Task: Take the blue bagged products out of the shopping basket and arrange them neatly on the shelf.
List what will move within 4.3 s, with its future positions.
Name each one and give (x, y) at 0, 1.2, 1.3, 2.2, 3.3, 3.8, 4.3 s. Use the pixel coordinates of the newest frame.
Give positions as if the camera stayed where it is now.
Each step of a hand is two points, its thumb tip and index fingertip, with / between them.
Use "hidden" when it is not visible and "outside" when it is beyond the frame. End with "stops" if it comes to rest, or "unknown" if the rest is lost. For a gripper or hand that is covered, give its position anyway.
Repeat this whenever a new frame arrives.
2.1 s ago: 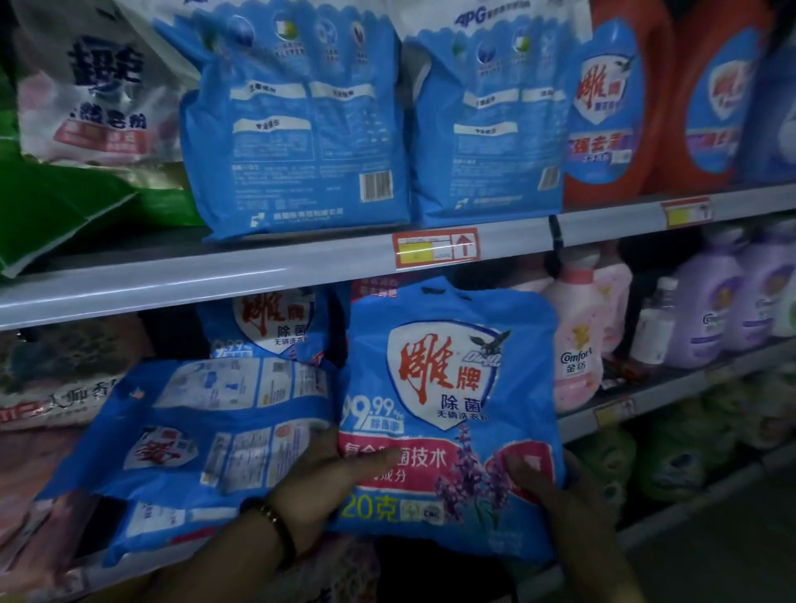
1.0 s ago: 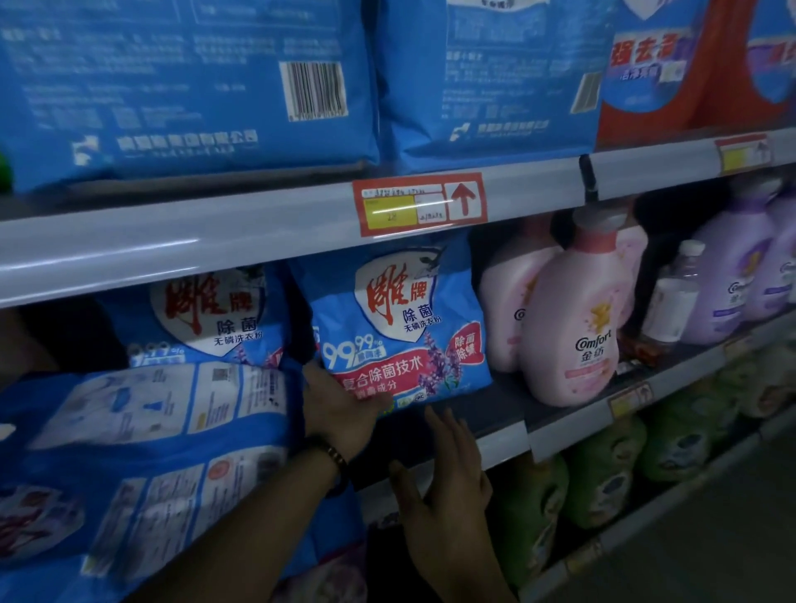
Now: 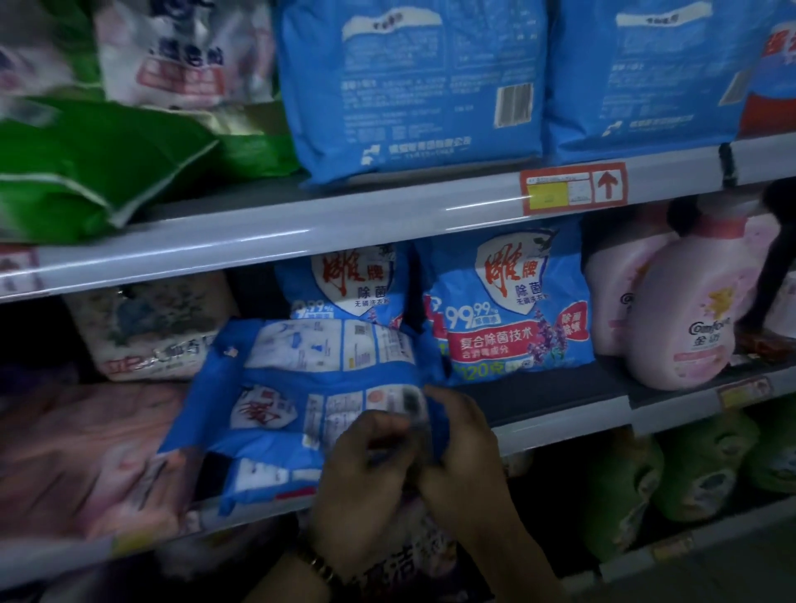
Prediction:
blue detergent powder bag: (308, 388) (291, 370) (264, 369) (68, 419) (73, 427) stops
blue detergent powder bag: (274, 480) (274, 480) (274, 480) (303, 431) (335, 425) (314, 386) (334, 361)
left hand: (409, 446)/(412, 437) (364, 395)/(374, 400) (327, 403)/(335, 400) (69, 438)/(94, 496) (381, 490)/(357, 419) (283, 457)/(294, 406) (307, 361)/(312, 355)
right hand: (419, 443)/(426, 391) (378, 429)/(364, 392) (346, 433)/(335, 392) (234, 513)/(266, 444) (423, 447)/(414, 450) (317, 425)/(303, 430) (341, 455)/(361, 392)

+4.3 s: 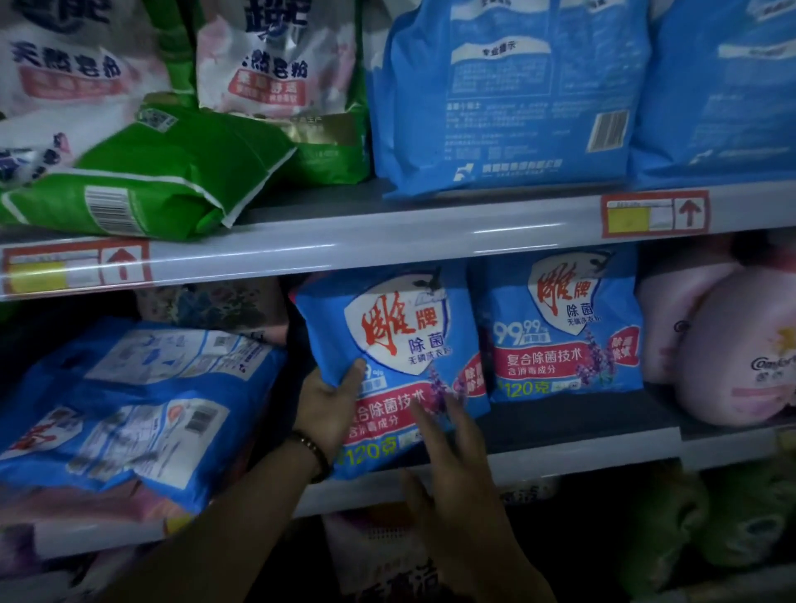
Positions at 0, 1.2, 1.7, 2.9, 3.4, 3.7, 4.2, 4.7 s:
blue detergent powder bag: (137, 404) (137, 404) (137, 404) (217, 378) (345, 367) (397, 371) (385, 353) (387, 346)
blue detergent powder bag: (396, 367) (398, 328) (395, 332) (395, 332) (395, 332) hidden hidden hidden
left hand: (361, 364)/(364, 359) (377, 379)/(343, 351) (351, 433)/(344, 416) (226, 444)/(215, 434) (324, 443)/(306, 423) (349, 438)/(308, 395) (377, 428)/(326, 393) (396, 428)/(333, 389)
right hand: (398, 459)/(415, 400) (392, 455)/(409, 400) (349, 465)/(355, 413) (208, 510)/(266, 419) (364, 449)/(388, 405) (421, 436)/(437, 395) (436, 403)/(470, 370) (362, 454)/(421, 384)

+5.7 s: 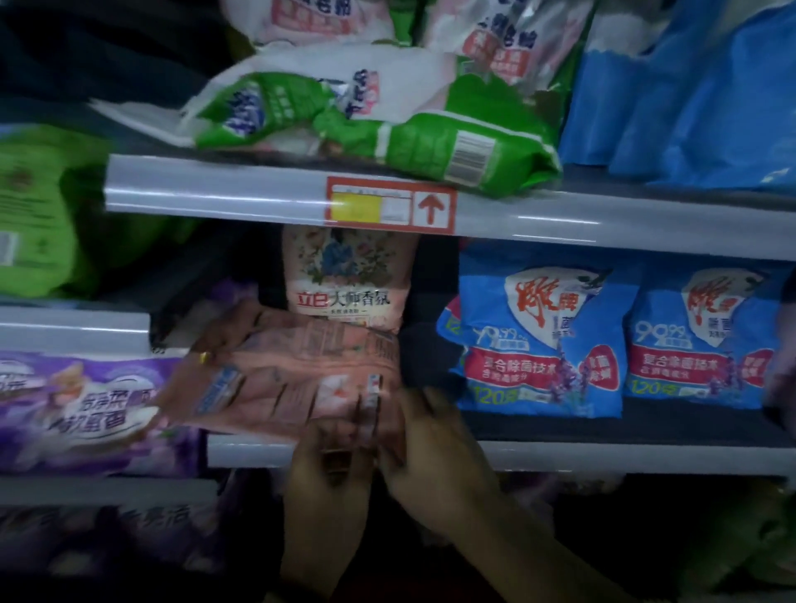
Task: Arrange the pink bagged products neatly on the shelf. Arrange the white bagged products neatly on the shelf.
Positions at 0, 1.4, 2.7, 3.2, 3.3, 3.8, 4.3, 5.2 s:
pink detergent bag: (298, 379) (356, 358) (347, 298) stops
white and green soap powder bag: (361, 114) (361, 114) (361, 114) (361, 114) (361, 114) (361, 114) (361, 114) (347, 87)
left hand: (367, 443)/(357, 436) (286, 434)/(267, 382) (306, 355)/(295, 327) (306, 347)/(283, 331) (305, 346)/(278, 331) (353, 370)/(349, 375) (364, 203)/(354, 199) (380, 227)/(349, 215)
right hand: (380, 447)/(393, 403) (437, 407)/(421, 391) (402, 341)/(401, 324) (401, 348)/(410, 334) (401, 350)/(408, 335) (407, 326)/(406, 322) (446, 136)/(451, 92) (417, 111)/(358, 63)

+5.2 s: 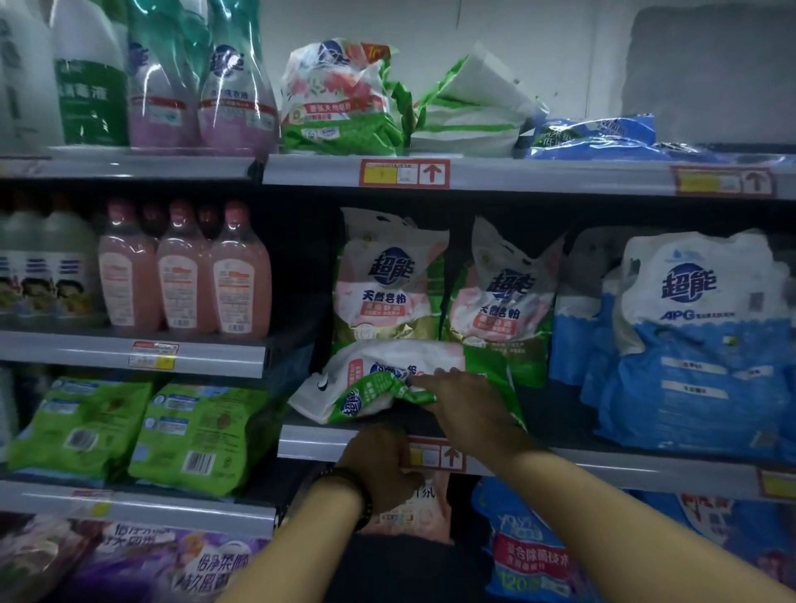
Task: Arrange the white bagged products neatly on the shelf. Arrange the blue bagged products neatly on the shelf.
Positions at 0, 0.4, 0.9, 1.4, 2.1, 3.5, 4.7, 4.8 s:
white and green soap powder bag: (404, 383) (416, 328) (413, 309) (409, 360) (403, 311) (418, 303) stops
blue and white spouted pouch: (699, 342) (699, 342) (699, 342) (699, 342) (699, 342) (699, 342) (644, 338) (642, 340)
left hand: (422, 470)/(405, 463) (421, 430)/(410, 438) (345, 341)/(368, 350) (372, 351)/(368, 376) (377, 352)/(368, 320) (571, 397)/(573, 377) (702, 472)/(671, 382) (705, 466)/(672, 383)
right hand: (442, 406)/(411, 376) (476, 318)/(457, 296) (498, 285)/(483, 283) (455, 427)/(458, 416) (432, 359)/(438, 337) (596, 358)/(607, 354) (703, 394)/(738, 379) (711, 394)/(738, 383)

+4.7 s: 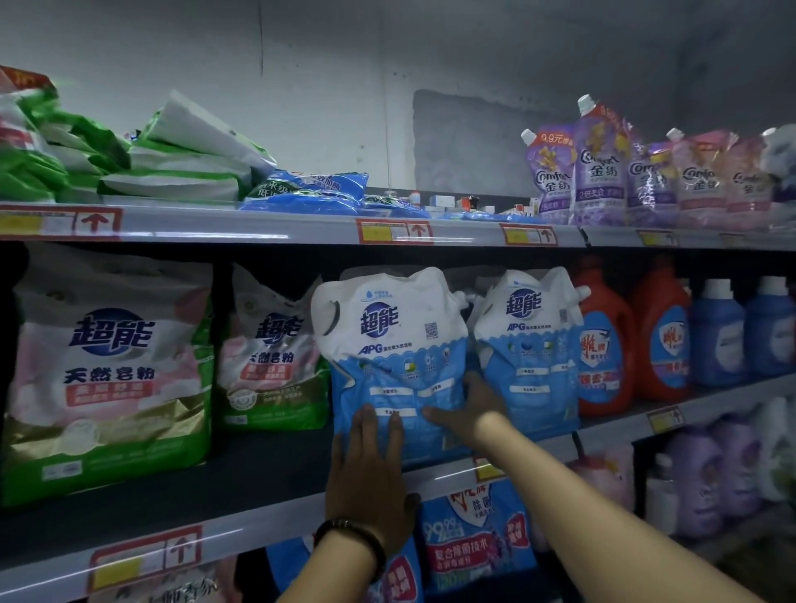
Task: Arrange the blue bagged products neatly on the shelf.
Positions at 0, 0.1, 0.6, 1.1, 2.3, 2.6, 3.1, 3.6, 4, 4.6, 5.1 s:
blue and white spouted pouch: (529, 352) (529, 352) (528, 356) (532, 356) (626, 402) (591, 389) (557, 354) (527, 346) (528, 353) (514, 351) (522, 356)
blue and white spouted pouch: (396, 363) (394, 366) (400, 375) stops
left hand: (422, 482)/(394, 405) (422, 475)/(396, 405) (449, 409)/(456, 373) (456, 413)/(469, 398) (558, 416)/(579, 436) (582, 411)/(522, 384) (561, 376)/(529, 360) (528, 369)/(502, 349) (529, 370)/(526, 334) (533, 401)/(534, 345) (502, 409)/(524, 366)
right hand: (421, 409)/(450, 389) (426, 407)/(450, 392) (474, 305)/(493, 341) (498, 313)/(507, 319) (675, 220)/(650, 252) (667, 248)/(647, 291) (602, 387)/(607, 362) (551, 369)/(562, 358) (554, 368)/(564, 365) (532, 354)/(567, 330) (522, 358)/(557, 333)

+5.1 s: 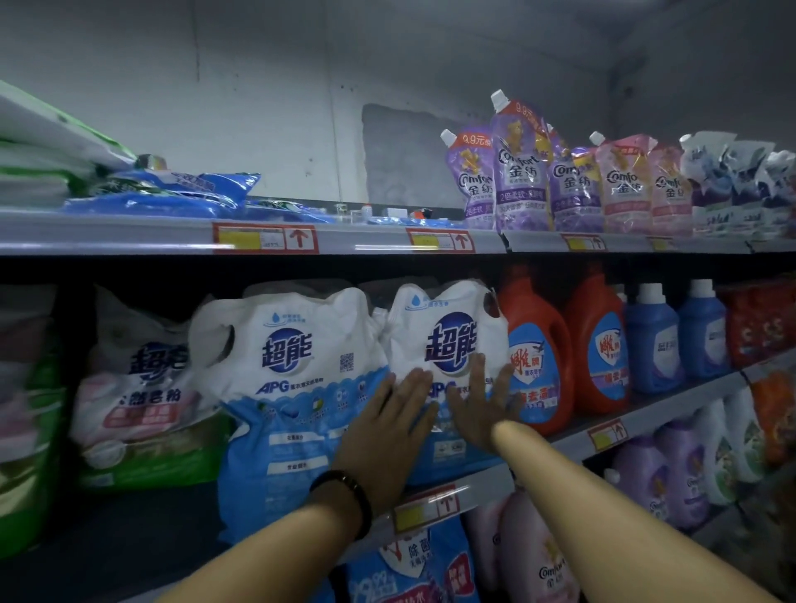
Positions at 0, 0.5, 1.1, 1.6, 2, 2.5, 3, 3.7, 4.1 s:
blue and white spouted pouch: (296, 404) (282, 413) (87, 430) (84, 428) (83, 425) (80, 430) (85, 435) stops
blue and white spouted pouch: hidden hidden (281, 383) (280, 383) (288, 382) (263, 398) (260, 415) (257, 404) (270, 394)
left hand: (418, 444)/(441, 391) (356, 485)/(377, 443) (173, 550)/(171, 499) (166, 559)/(174, 508) (166, 554)/(176, 503) (162, 559)/(174, 505) (161, 558)/(175, 504) (254, 521)/(261, 458) (269, 520)/(271, 457)
right hand: (445, 380)/(483, 348) (358, 402)/(370, 393) (165, 471)/(175, 431) (230, 386)/(259, 395) (235, 378)/(257, 369) (238, 402)/(247, 422) (301, 406)/(306, 428) (273, 466)/(293, 407) (330, 441)/(349, 405)

